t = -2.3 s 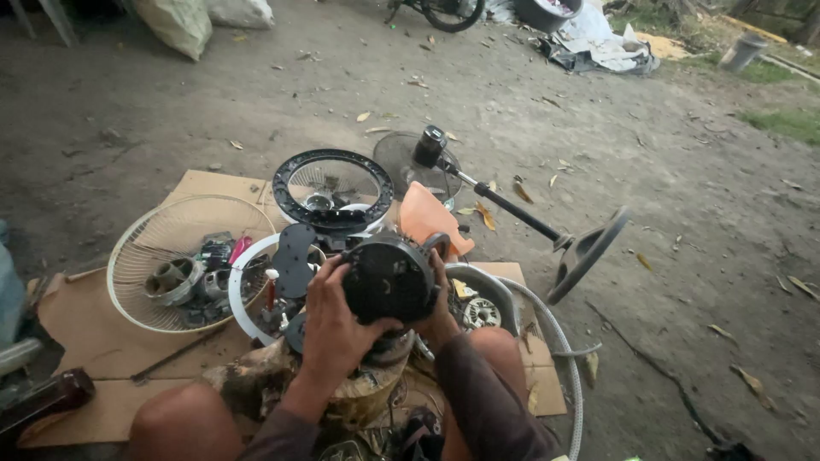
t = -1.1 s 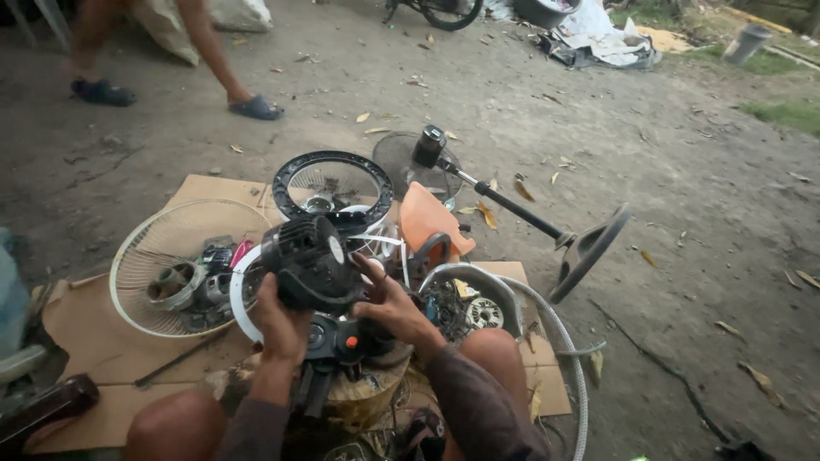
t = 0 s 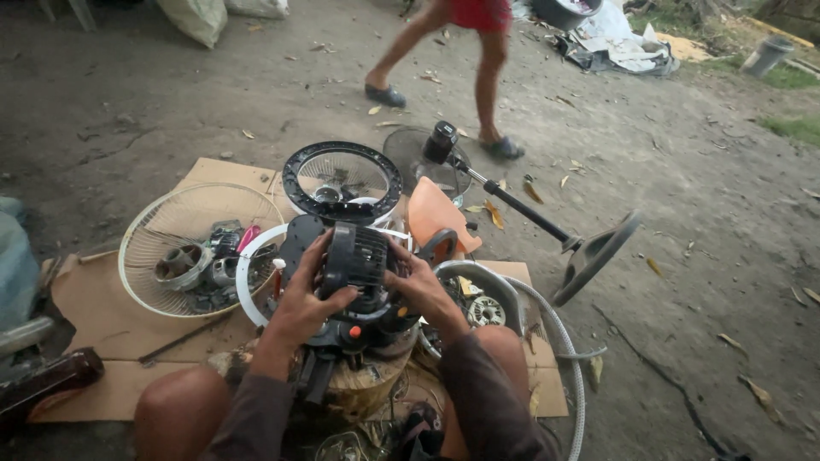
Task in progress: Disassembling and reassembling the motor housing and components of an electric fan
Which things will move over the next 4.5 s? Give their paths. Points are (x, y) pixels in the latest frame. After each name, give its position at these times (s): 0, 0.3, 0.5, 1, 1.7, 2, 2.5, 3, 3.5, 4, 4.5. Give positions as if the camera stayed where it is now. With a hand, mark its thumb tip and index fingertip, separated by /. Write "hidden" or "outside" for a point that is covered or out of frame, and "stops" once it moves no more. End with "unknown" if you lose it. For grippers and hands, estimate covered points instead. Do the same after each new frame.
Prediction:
small round black fan head: (356, 260) (357, 262) (333, 253) (342, 256) (348, 251) (353, 246) (355, 243) (354, 246) (347, 250) (342, 254) (332, 258)
left hand: (360, 301)/(332, 235) (360, 288)/(330, 227) (342, 271)/(314, 223) (360, 293)/(323, 227) (326, 259)/(315, 239) (322, 260)/(315, 247) (343, 268)/(339, 255) (352, 269)/(310, 239) (345, 265)/(298, 236) (324, 253)/(304, 227) (304, 247)/(288, 219)
right hand: (376, 278)/(383, 233) (389, 272)/(386, 233) (372, 299)/(376, 240) (373, 293)/(378, 247) (378, 285)/(395, 259) (373, 280)/(393, 255) (366, 282)/(388, 256) (363, 279)/(384, 255) (361, 292)/(377, 270) (365, 304)/(384, 285) (345, 312)/(372, 289)

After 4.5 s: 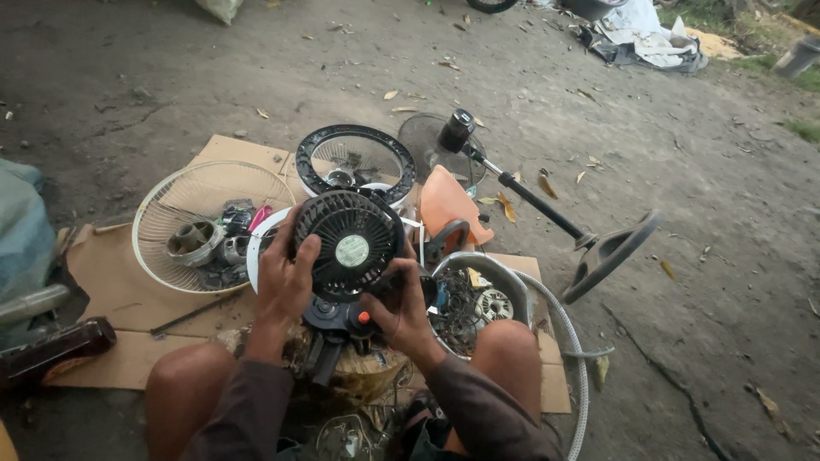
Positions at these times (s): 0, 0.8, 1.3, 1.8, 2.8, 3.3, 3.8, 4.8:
small round black fan head: (347, 243) (345, 241) (357, 236) hidden (408, 233) (460, 274) (452, 291) (452, 291)
black twin-fan base with one head: (355, 318) (355, 318) (355, 318) (355, 318) (355, 318) (355, 318) (353, 288) (430, 246)
left hand: (319, 230)/(303, 200) (316, 226)/(304, 205) (309, 232)/(301, 210) (399, 312)/(412, 292) (366, 273)/(368, 272) (354, 279)/(350, 269) (339, 317)/(328, 318) (354, 281)/(341, 281)
right hand: (357, 299)/(386, 277) (355, 299)/(383, 277) (352, 293)/(382, 270) (379, 267)/(409, 248) (397, 248)/(419, 240) (469, 259)/(471, 279) (412, 266)/(451, 284) (497, 222)/(479, 204)

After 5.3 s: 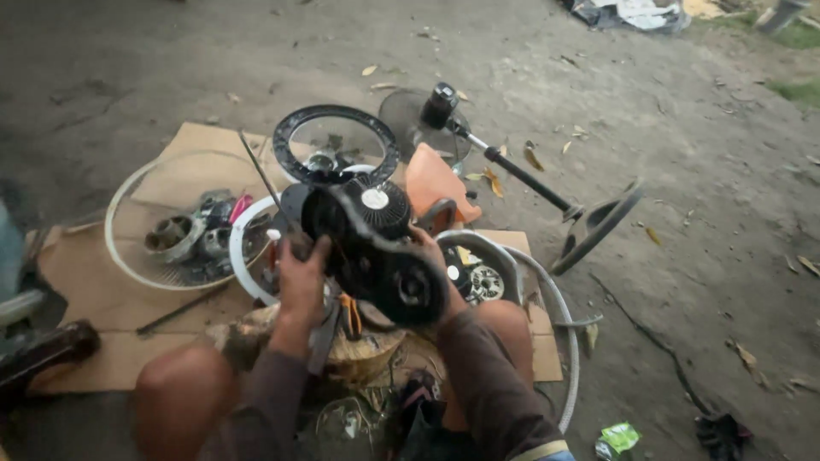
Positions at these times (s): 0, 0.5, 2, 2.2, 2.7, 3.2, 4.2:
black twin-fan base with one head: (373, 256) (369, 296) (503, 296) (527, 298) (568, 318) (433, 312) (422, 314)
long screwdriver: (275, 202) (289, 211) (298, 295) (311, 298) (327, 229) (350, 248) (357, 255)
left hand: (333, 243)/(317, 240) (331, 249)/(298, 237) (306, 327)/(297, 329) (324, 325)/(314, 326) (347, 257)/(337, 254) (359, 284)/(348, 272) (369, 274)/(354, 263)
right hand: (447, 227)/(410, 225) (387, 251)/(383, 251) (447, 232)/(448, 230) (448, 231)/(448, 230) (433, 238)/(432, 237) (405, 240)/(411, 234) (398, 253)/(411, 237)

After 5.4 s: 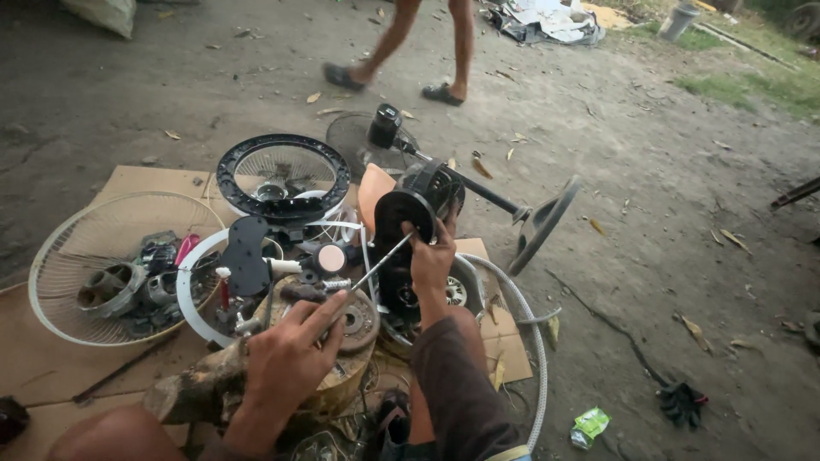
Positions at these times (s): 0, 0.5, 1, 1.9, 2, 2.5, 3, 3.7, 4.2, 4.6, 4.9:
black twin-fan base with one head: (410, 230) (401, 237) (388, 242) (362, 306) (365, 306) (343, 327) (330, 359) (333, 367) (331, 356) (324, 357) (325, 381)
long screwdriver: (357, 286) (350, 291) (357, 298) (347, 284) (352, 278) (347, 292) hidden hidden (329, 285) stops
left hand: (336, 322)/(342, 290) (328, 327)/(334, 299) (347, 335)/(355, 316) (358, 300)/(341, 329) (358, 292)/(336, 318) (359, 287)/(341, 324) (357, 289)/(334, 317) (359, 280)/(341, 311) (341, 264)/(332, 296) (349, 294)/(340, 286) (364, 313)/(357, 295)
right hand: (405, 227)/(418, 215) (394, 233)/(406, 218) (386, 241)/(393, 225) (360, 264)/(369, 242) (361, 263)/(370, 242) (343, 284)/(349, 280) (354, 296)/(346, 311) (339, 306)/(345, 306) (338, 309)/(343, 303) (343, 308)/(347, 303) (346, 303)/(349, 299)

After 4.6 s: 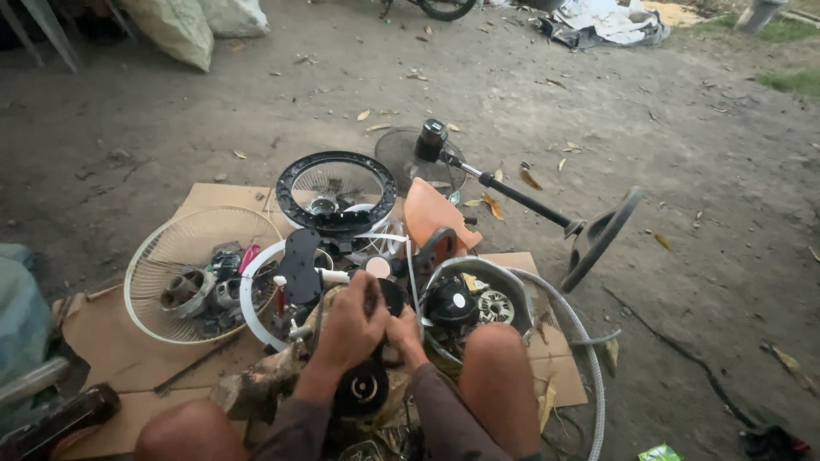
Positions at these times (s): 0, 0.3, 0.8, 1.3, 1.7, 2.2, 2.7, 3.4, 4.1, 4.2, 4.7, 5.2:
black twin-fan base with one head: (365, 365) (366, 389) (370, 373) stops
left hand: (386, 305)/(378, 297) (401, 324)/(394, 307) (389, 324)/(385, 312) (378, 317)/(373, 296) (377, 321)/(382, 304) (376, 310)/(373, 297) (381, 316)/(380, 297) (380, 315)/(375, 295) (376, 304)/(376, 278) (377, 307)/(378, 288) (385, 310)/(369, 286) (381, 311)/(370, 296)

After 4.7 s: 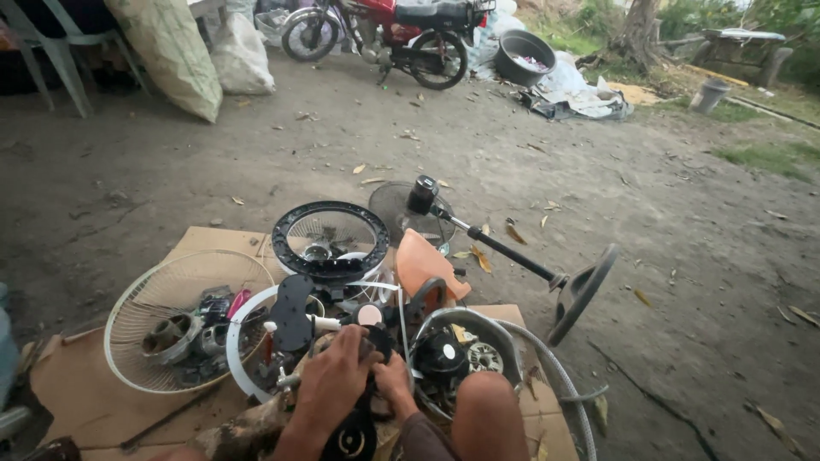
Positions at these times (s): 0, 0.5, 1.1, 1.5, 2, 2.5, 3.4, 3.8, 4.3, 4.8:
left hand: (377, 357)/(362, 332) (373, 356)/(363, 341) (366, 354)/(365, 338) (376, 353)/(355, 335) (363, 355)/(366, 333) (367, 356)/(361, 335) (364, 354)/(366, 335) (369, 355)/(380, 332) (363, 356)/(368, 333) (371, 362)/(369, 334)

